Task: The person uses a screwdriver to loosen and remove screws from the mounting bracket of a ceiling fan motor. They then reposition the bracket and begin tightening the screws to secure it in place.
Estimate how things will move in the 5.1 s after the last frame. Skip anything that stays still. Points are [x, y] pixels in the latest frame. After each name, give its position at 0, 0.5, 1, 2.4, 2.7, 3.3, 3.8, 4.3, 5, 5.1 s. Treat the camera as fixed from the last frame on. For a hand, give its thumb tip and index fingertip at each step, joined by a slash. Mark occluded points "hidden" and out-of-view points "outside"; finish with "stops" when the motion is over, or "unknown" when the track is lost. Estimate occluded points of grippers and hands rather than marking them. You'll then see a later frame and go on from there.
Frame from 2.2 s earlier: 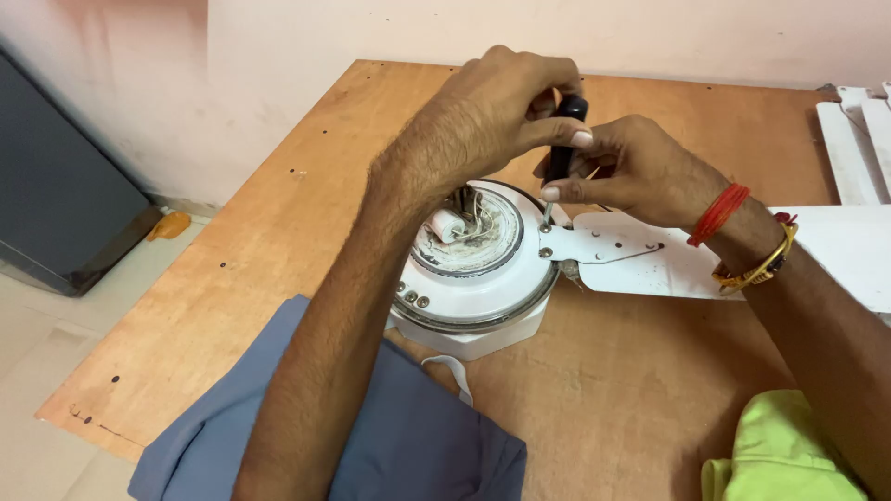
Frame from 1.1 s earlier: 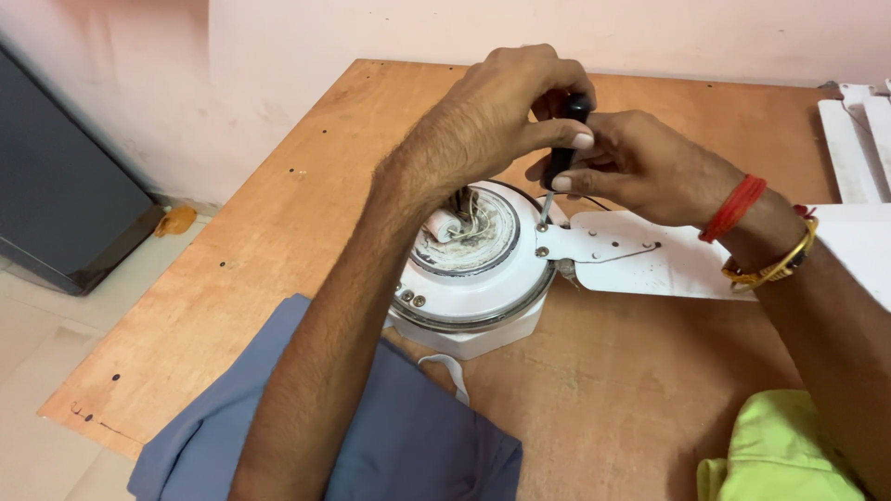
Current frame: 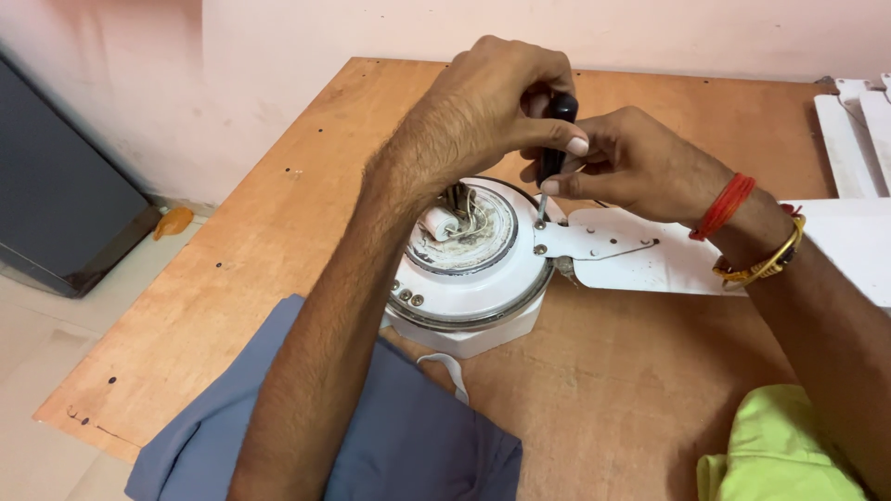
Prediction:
left hand: [565, 151]/[542, 120] [579, 132]/[552, 103] [585, 119]/[597, 87] [579, 147]/[577, 115] [577, 143]/[580, 113] [574, 154]/[563, 117] [577, 156]/[563, 122] [578, 157]/[559, 122] [574, 147]/[556, 121] [583, 143]/[579, 119]
right hand: [550, 189]/[532, 166] [543, 177]/[533, 157] [538, 180]/[560, 162] [545, 194]/[544, 178] [544, 196]/[548, 176] [544, 196]/[544, 178] [544, 198]/[545, 181] [542, 200]/[542, 178] [540, 193]/[543, 166] [537, 198]/[557, 181]

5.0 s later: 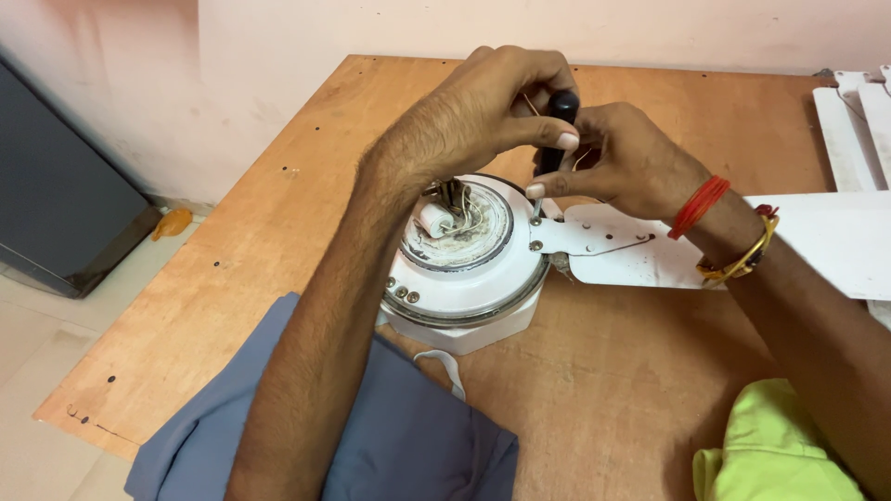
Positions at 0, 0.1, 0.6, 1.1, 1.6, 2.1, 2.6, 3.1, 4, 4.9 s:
left hand: [569, 142]/[552, 117] [578, 138]/[574, 115] [571, 138]/[573, 115] [581, 135]/[584, 102] [575, 133]/[541, 107] [573, 138]/[534, 112] [572, 132]/[536, 106] [582, 143]/[540, 104] [575, 135]/[585, 97] [575, 130]/[601, 102]
right hand: [536, 189]/[539, 162] [534, 194]/[554, 177] [536, 194]/[560, 176] [539, 196]/[547, 178] [537, 180]/[550, 166] [535, 186]/[557, 177] [536, 185]/[551, 169] [533, 185]/[544, 168] [539, 176]/[556, 159] [543, 171]/[551, 142]

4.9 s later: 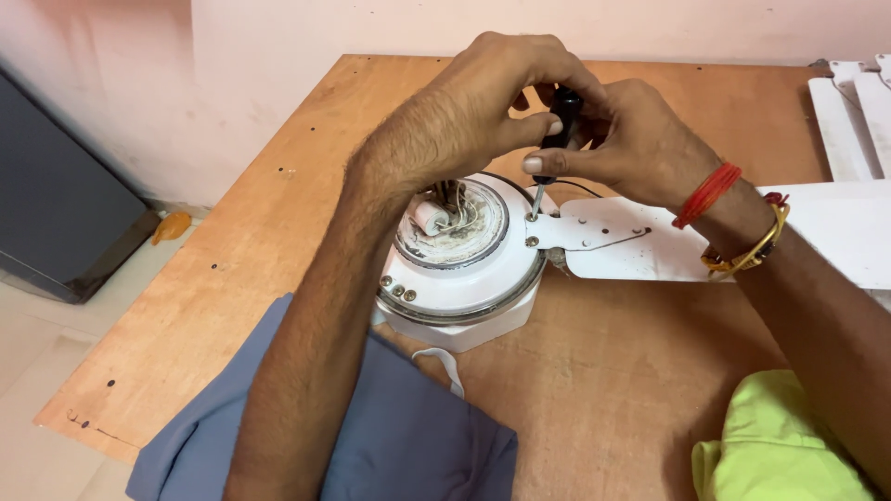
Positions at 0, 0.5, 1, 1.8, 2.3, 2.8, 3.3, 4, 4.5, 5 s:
left hand: [568, 125]/[595, 96] [595, 118]/[588, 89] [586, 124]/[538, 100] [574, 109]/[573, 88] [579, 106]/[582, 88] [575, 111]/[577, 88] [583, 121]/[577, 89] [582, 127]/[535, 101] [575, 140]/[540, 106] [566, 133]/[558, 102]
right hand: [538, 167]/[545, 137] [535, 163]/[539, 147] [537, 172]/[549, 159] [542, 164]/[536, 146] [542, 158]/[533, 131] [542, 159]/[548, 144] [537, 162]/[535, 135] [543, 165]/[529, 142] [543, 171]/[532, 152] [535, 170]/[543, 156]

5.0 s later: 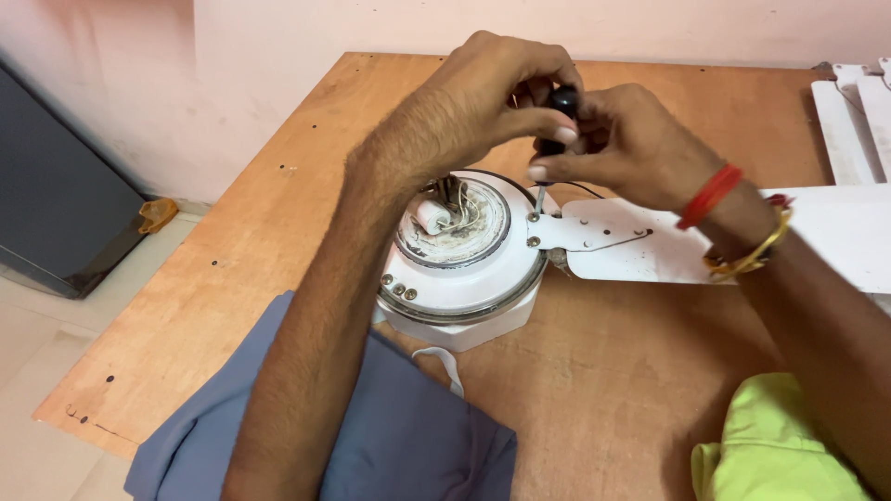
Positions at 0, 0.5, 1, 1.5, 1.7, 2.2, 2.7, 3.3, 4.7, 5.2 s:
left hand: [568, 135]/[561, 103] [570, 123]/[570, 94] [571, 122]/[576, 90] [583, 119]/[586, 85] [573, 131]/[544, 100] [577, 142]/[546, 100] [559, 135]/[545, 100] [568, 147]/[538, 103] [575, 135]/[574, 91] [566, 136]/[542, 99]
right hand: [537, 171]/[545, 157] [534, 167]/[547, 150] [529, 175]/[554, 156] [536, 173]/[556, 154] [544, 164]/[528, 147] [547, 167]/[529, 151] [534, 169]/[544, 159] [539, 170]/[528, 156] [535, 178]/[558, 160] [541, 178]/[531, 162]

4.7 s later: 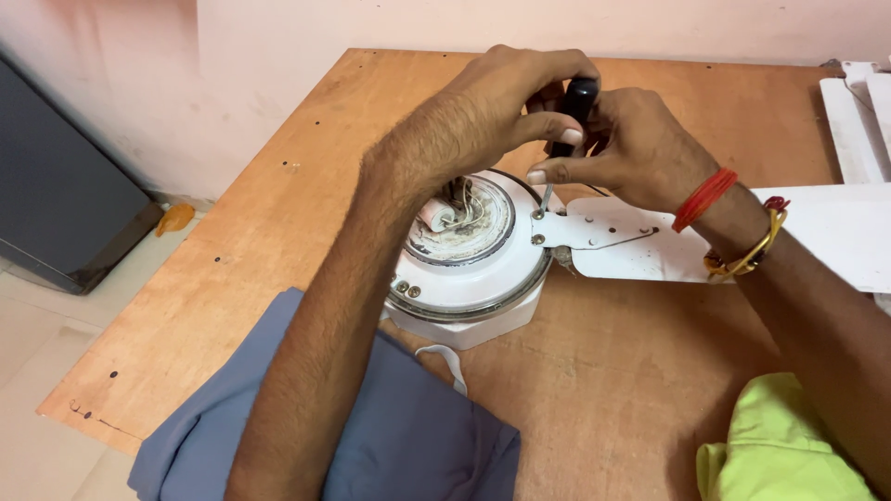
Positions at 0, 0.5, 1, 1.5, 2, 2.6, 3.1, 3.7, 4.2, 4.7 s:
left hand: [588, 133]/[588, 88] [578, 134]/[555, 97] [579, 145]/[581, 106] [599, 103]/[609, 85] [595, 105]/[601, 89] [593, 112]/[601, 87] [585, 117]/[601, 84] [595, 131]/[582, 96] [596, 116]/[587, 92] [597, 119]/[591, 93]
right hand: [545, 176]/[569, 158] [552, 176]/[542, 160] [558, 182]/[563, 166] [545, 181]/[564, 160] [544, 186]/[565, 164] [548, 189]/[547, 169] [540, 190]/[560, 154] [541, 192]/[532, 181] [546, 187]/[538, 173] [547, 178]/[537, 163]

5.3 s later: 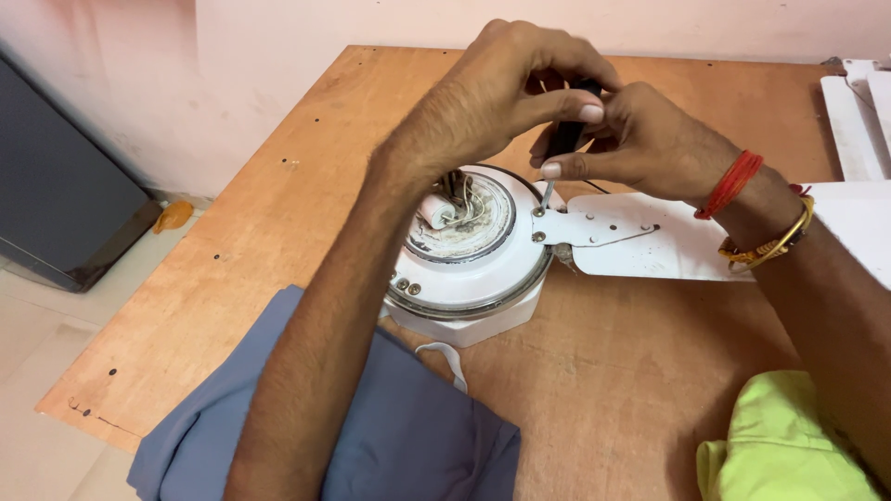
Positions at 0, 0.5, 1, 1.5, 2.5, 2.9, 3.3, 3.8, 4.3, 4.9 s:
left hand: [602, 111]/[607, 83] [605, 112]/[598, 88] [607, 120]/[581, 92] [601, 126]/[557, 96] [601, 126]/[577, 93] [596, 110]/[603, 73] [582, 114]/[571, 91] [588, 127]/[575, 98] [603, 135]/[576, 103] [601, 134]/[564, 100]
right hand: [550, 174]/[545, 158] [553, 172]/[538, 152] [554, 173]/[541, 160] [552, 173]/[542, 154] [553, 179]/[549, 163] [543, 169]/[565, 146] [545, 175]/[548, 152] [547, 178]/[542, 161] [558, 184]/[545, 165] [551, 184]/[545, 168]

